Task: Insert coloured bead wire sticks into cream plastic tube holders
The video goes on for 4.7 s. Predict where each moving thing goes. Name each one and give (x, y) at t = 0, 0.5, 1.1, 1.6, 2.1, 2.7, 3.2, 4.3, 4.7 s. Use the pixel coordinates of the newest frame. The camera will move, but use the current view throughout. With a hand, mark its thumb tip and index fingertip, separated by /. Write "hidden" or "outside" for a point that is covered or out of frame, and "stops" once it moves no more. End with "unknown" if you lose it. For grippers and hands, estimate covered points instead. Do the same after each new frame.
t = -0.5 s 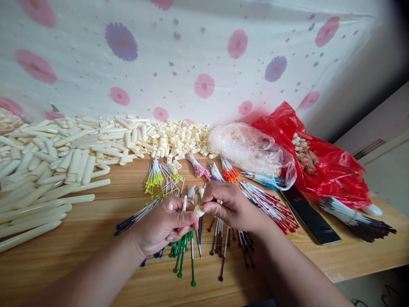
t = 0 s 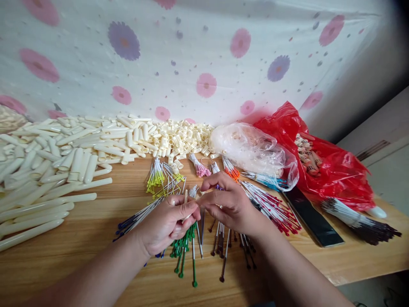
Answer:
left hand: (200, 205)/(196, 217) (197, 202)/(195, 217) (195, 211)/(195, 225) (201, 213)/(195, 229) (202, 212)/(193, 223) (198, 205)/(186, 220) (197, 206)/(189, 219) (197, 205)/(186, 218) (199, 210)/(187, 223)
right hand: (204, 205)/(198, 209) (206, 196)/(202, 192) (208, 209)/(202, 196) (207, 207)/(206, 209) (206, 203)/(206, 205) (204, 198)/(206, 201) (206, 199)/(205, 203) (200, 195)/(206, 205) (200, 194)/(206, 208)

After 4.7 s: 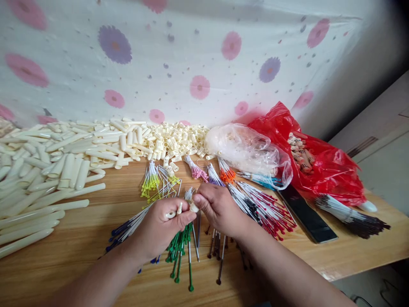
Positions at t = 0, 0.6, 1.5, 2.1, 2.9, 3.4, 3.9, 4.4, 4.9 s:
cream plastic stemmed piece: (194, 207) (191, 210) (179, 189) (168, 185) (172, 187) (177, 185) (172, 197) stops
cream plastic stemmed piece: hidden hidden hidden hidden (177, 208) (187, 192) (190, 195) (194, 200) (193, 200)
left hand: (193, 213)/(182, 227) (193, 220)/(194, 224) (184, 193)/(185, 195) (169, 183)/(176, 185) (175, 186)/(178, 188) (185, 193)/(181, 198) (187, 201)/(187, 210) (188, 202)/(182, 214) (189, 203)/(182, 215)
right hand: (193, 197)/(201, 210) (202, 205)/(201, 203) (199, 199)/(198, 198) (175, 211)/(171, 211) (174, 215)/(170, 216) (193, 200)/(189, 202) (201, 195)/(200, 196) (201, 201)/(199, 201) (203, 202)/(198, 202)

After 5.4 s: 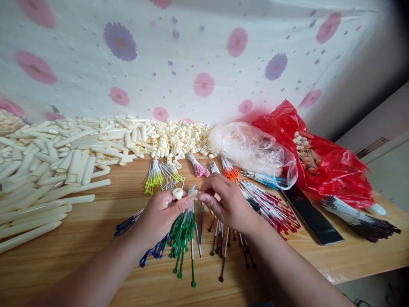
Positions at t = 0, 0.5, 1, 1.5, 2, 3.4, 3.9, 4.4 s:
left hand: (192, 198)/(184, 211) (192, 197)/(182, 210) (193, 198)/(183, 211) (193, 198)/(183, 212) (194, 199)/(184, 212) (170, 182)/(180, 184) stops
right hand: (199, 195)/(202, 197) (199, 192)/(207, 203) (198, 194)/(203, 197) (199, 194)/(206, 201) (200, 192)/(207, 202) (211, 197)/(212, 200) (182, 203)/(181, 199) (195, 202)/(182, 203)

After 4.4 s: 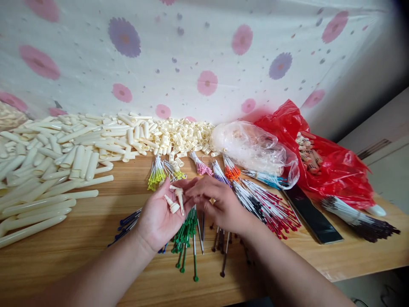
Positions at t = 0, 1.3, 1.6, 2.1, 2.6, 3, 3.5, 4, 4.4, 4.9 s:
cream plastic stemmed piece: (180, 197) (178, 188) (177, 183) (190, 190) (190, 189) (192, 191) (193, 192) (191, 191) (194, 194) (185, 184)
cream plastic stemmed piece: (172, 205) (194, 193) (195, 189) (201, 195) (199, 193) (200, 196) (201, 198) (199, 196) (201, 195) (203, 188)
left hand: (172, 180)/(185, 182) (194, 194)/(193, 187) (193, 188)/(195, 186) (201, 195)/(187, 219) (198, 194)/(197, 208) (199, 195)/(198, 208) (199, 197)/(197, 210) (199, 195)/(196, 210) (196, 199)/(194, 208) (194, 188)/(192, 202)
right hand: (199, 199)/(186, 200) (200, 192)/(197, 194) (204, 188)/(206, 187) (202, 190)/(211, 199) (203, 190)/(207, 196) (202, 190)/(208, 198) (203, 190)/(209, 200) (203, 191)/(207, 199) (202, 190)/(206, 199) (210, 183)/(214, 191)

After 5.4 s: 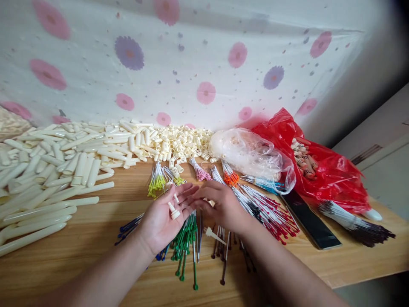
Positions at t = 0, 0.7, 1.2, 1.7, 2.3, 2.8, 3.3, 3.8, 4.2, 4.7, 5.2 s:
cream plastic stemmed piece: (172, 191) (171, 191) (181, 185) (186, 192) (184, 190) (182, 189) (183, 189) (184, 189) stops
cream plastic stemmed piece: (174, 211) (171, 209) (190, 199) (196, 204) (194, 203) (193, 202) (193, 201) (194, 202) (194, 201) (195, 200) (210, 210)
left hand: (177, 186)/(190, 184) (173, 186)/(187, 183) (188, 189)/(183, 210) (195, 197)/(187, 212) (194, 195)/(187, 210) (194, 195)/(188, 209) (194, 195)/(187, 209) (194, 197)/(188, 209) (194, 195)/(187, 208) (193, 196)/(185, 210) (193, 193)/(191, 207)
right hand: (197, 201)/(191, 200) (181, 218)/(177, 220) (198, 201)/(199, 202) (197, 197)/(206, 208) (195, 198)/(200, 208) (195, 199)/(199, 205) (195, 199)/(200, 206) (197, 197)/(202, 208) (197, 198)/(201, 206) (198, 197)/(202, 203) (213, 203)/(217, 209)

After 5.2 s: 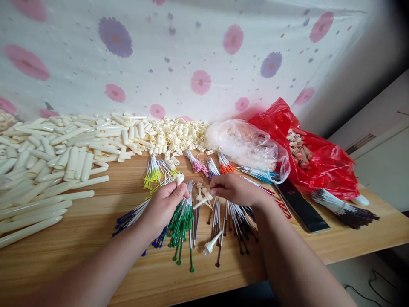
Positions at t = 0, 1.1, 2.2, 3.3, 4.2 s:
cream plastic stemmed piece: (180, 179) (190, 190) stops
cream plastic stemmed piece: (204, 200) (202, 210) stops
left hand: (187, 184)/(186, 198) (195, 195)/(187, 212) (191, 194)/(180, 208) stops
right hand: (207, 194)/(211, 199) (202, 182)/(205, 182) (193, 188)/(200, 199) (193, 188)/(199, 196) (195, 190)/(198, 195)

